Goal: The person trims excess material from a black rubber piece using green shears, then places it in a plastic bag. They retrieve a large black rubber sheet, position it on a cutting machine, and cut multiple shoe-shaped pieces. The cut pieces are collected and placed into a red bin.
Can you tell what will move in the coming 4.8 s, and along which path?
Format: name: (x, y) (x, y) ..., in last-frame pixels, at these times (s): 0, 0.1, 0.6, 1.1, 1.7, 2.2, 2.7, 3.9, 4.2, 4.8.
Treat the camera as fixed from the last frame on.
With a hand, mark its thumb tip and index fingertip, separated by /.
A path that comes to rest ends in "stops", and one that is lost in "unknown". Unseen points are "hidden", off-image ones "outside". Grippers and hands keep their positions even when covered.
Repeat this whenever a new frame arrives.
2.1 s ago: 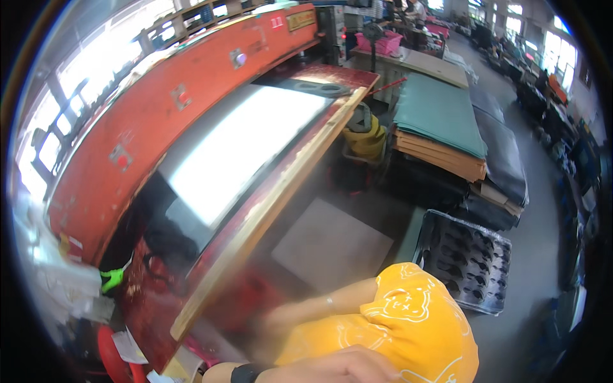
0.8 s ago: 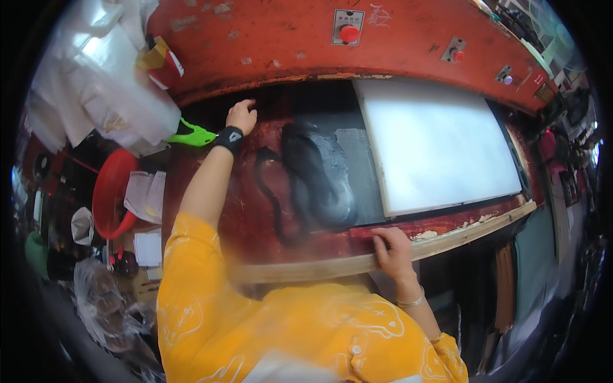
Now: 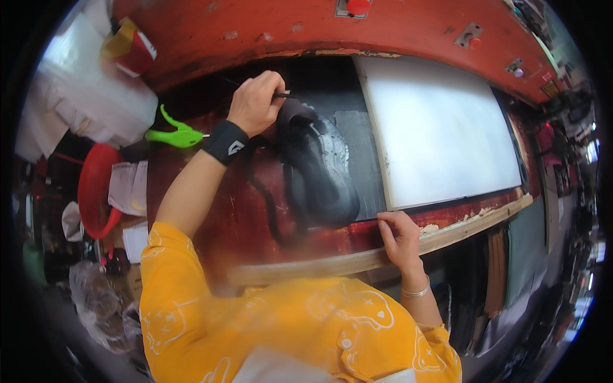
thick bunch of black rubber outlines: (278, 96) (264, 90) (262, 178) (264, 179) (248, 191) (255, 171) (273, 177) (246, 201) (244, 203) (249, 198)
left hand: (277, 91)/(273, 85) (254, 79)/(246, 71) (248, 155)/(233, 147) (248, 159)/(233, 149) (252, 149)/(249, 150) (268, 149)/(256, 148) (256, 147)/(256, 127) (230, 176)/(237, 143) (229, 177)/(237, 144) (241, 179)/(232, 143)
right hand: (383, 223)/(382, 217) (383, 218)/(381, 212) (363, 209)/(359, 204) (368, 208)/(362, 201) (311, 126)/(314, 110) (313, 120)/(312, 102) (309, 180)/(291, 155) (319, 129)/(312, 110) stops

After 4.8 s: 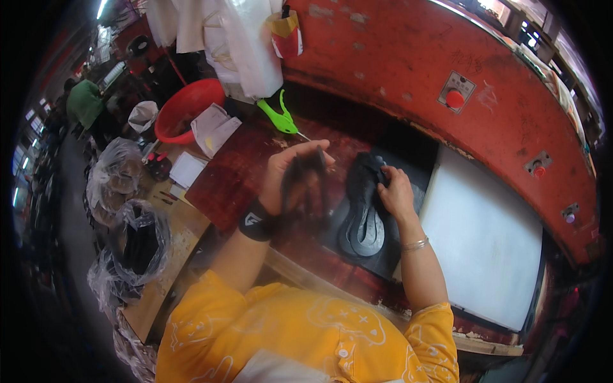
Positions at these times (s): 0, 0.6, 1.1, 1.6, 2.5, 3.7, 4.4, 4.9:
thick bunch of black rubber outlines: (305, 182) (286, 186) (303, 178) (297, 169) (318, 187) (329, 186) (333, 186) (329, 191)
left hand: (309, 166)/(319, 141) (297, 162)/(306, 134) (328, 157)/(322, 128) (310, 146)/(310, 138) (317, 158)/(330, 153) (320, 163)/(333, 149) (321, 163)/(337, 147) (328, 166)/(335, 146)
right hand: (382, 185)/(385, 168) (379, 184)/(384, 166) (377, 177)/(382, 162) (377, 181)/(386, 174) (347, 189)/(345, 157) (333, 204)/(344, 148) (331, 211)/(350, 145) (323, 226)/(343, 150)

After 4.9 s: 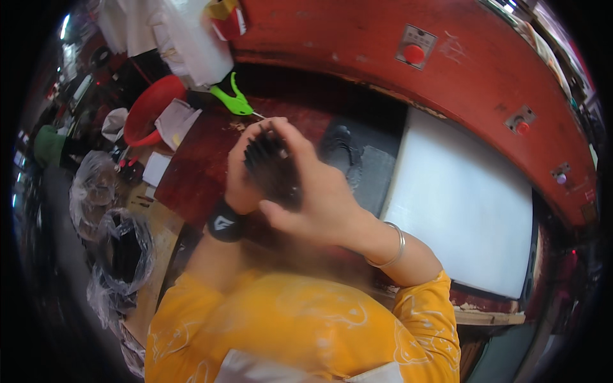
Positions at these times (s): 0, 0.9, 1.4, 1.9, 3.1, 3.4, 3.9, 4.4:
thick bunch of black rubber outlines: (271, 168) (245, 176) (259, 170) (272, 183) (279, 178) (280, 177) (283, 182) (261, 161)
left hand: (269, 142)/(276, 119) (257, 133)/(258, 128) (269, 140)/(277, 116) (290, 173)/(302, 142) (294, 171)/(300, 134) (296, 172)/(302, 134) (294, 168)/(306, 144) (267, 178)/(270, 145)
right hand: (269, 207)/(276, 121) (348, 147)/(357, 141) (292, 162)/(305, 146) (284, 196)/(275, 155) (287, 190)/(294, 163) (290, 189)/(295, 167) (287, 206)/(284, 170) (273, 157)/(271, 105)

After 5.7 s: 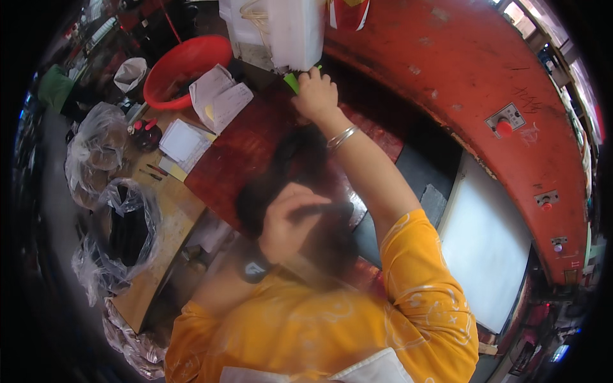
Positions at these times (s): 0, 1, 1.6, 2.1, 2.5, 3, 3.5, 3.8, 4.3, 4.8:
green air blow gun: (292, 83) (446, 264) (512, 252) (507, 271) (456, 175) (411, 118) stops
stack of black rubber sole pieces: hidden (370, 220) (372, 198) (416, 254) (323, 291) (131, 249) (147, 242) (145, 245) (143, 221) (145, 223)
few loose black rubber sole outlines: hidden hidden hidden hidden hidden (172, 162) (218, 148) (229, 148) (228, 149) (223, 146)
left hand: (317, 208)/(322, 200) (386, 180)/(391, 167) (379, 146)/(375, 142) (402, 187)/(417, 159) (309, 289)/(336, 259) (161, 249)/(147, 219) (164, 246)/(158, 227) (158, 244)/(152, 229) (155, 220)/(149, 210) (155, 224)/(150, 213)
right hand: (299, 99)/(305, 79) (449, 252)/(449, 233) (547, 262)/(545, 210) (561, 303)/(571, 236) (457, 166)/(462, 133) (268, 124)/(271, 102) (241, 122)/(240, 114) (247, 123)/(243, 112) (244, 125)/(240, 116) (237, 128)/(233, 120)

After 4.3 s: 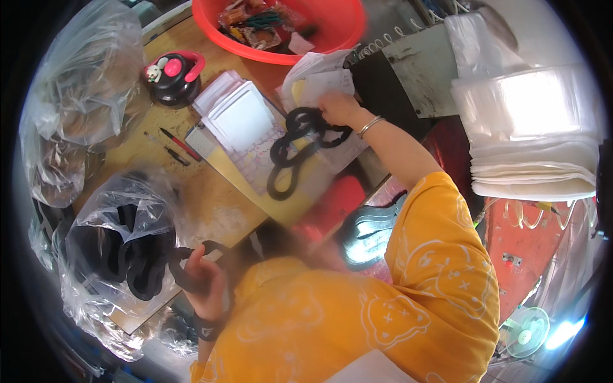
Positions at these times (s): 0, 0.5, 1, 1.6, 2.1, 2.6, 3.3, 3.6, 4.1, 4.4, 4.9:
stack of black rubber sole pieces: (192, 268) (192, 269) (188, 269) (192, 260) (174, 205) (160, 203) (172, 186) (140, 284) hidden outside hidden
few loose black rubber sole outlines: (301, 148) (297, 143) (310, 133) (306, 124) (301, 130) (303, 113) (309, 133) (221, 359) outside outside hidden
left hand: (218, 273)/(193, 245) (215, 273)/(194, 247) (210, 272)/(192, 250) (217, 267)/(201, 244) (205, 204)/(194, 177) (194, 199)/(184, 171) (220, 194)/(199, 153) (211, 322)/(200, 266) unknown
right hand: (324, 120)/(322, 104) (316, 121)/(313, 106) (346, 122)/(347, 107) (345, 119)/(339, 109) (336, 119)/(336, 110) (333, 85)/(331, 72) (342, 97)/(340, 87) (207, 272)/(175, 307) unknown

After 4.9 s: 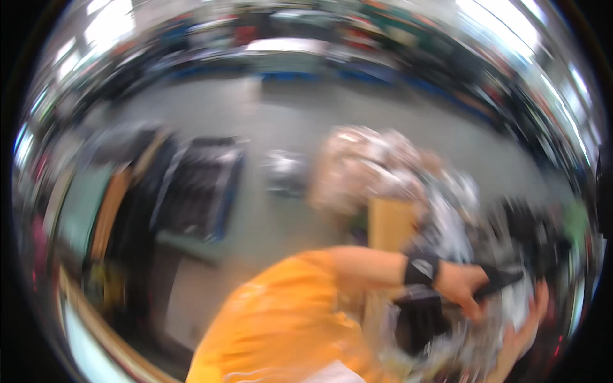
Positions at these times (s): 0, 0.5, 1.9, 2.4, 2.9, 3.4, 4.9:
stack of black rubber sole pieces: (493, 281) outside (424, 369) (429, 316) (437, 318) stops
left hand: (477, 321)/(479, 310) outside (394, 361)/(407, 358) (421, 302)/(429, 299) (428, 296)/(439, 288) (422, 306)/(439, 303) (426, 310)/(426, 308)
right hand: (509, 318)/(548, 279) outside (437, 379)/(444, 373) (448, 332)/(450, 332) (448, 338)/(451, 337) (442, 335)/(453, 333) (432, 336)/(436, 331)

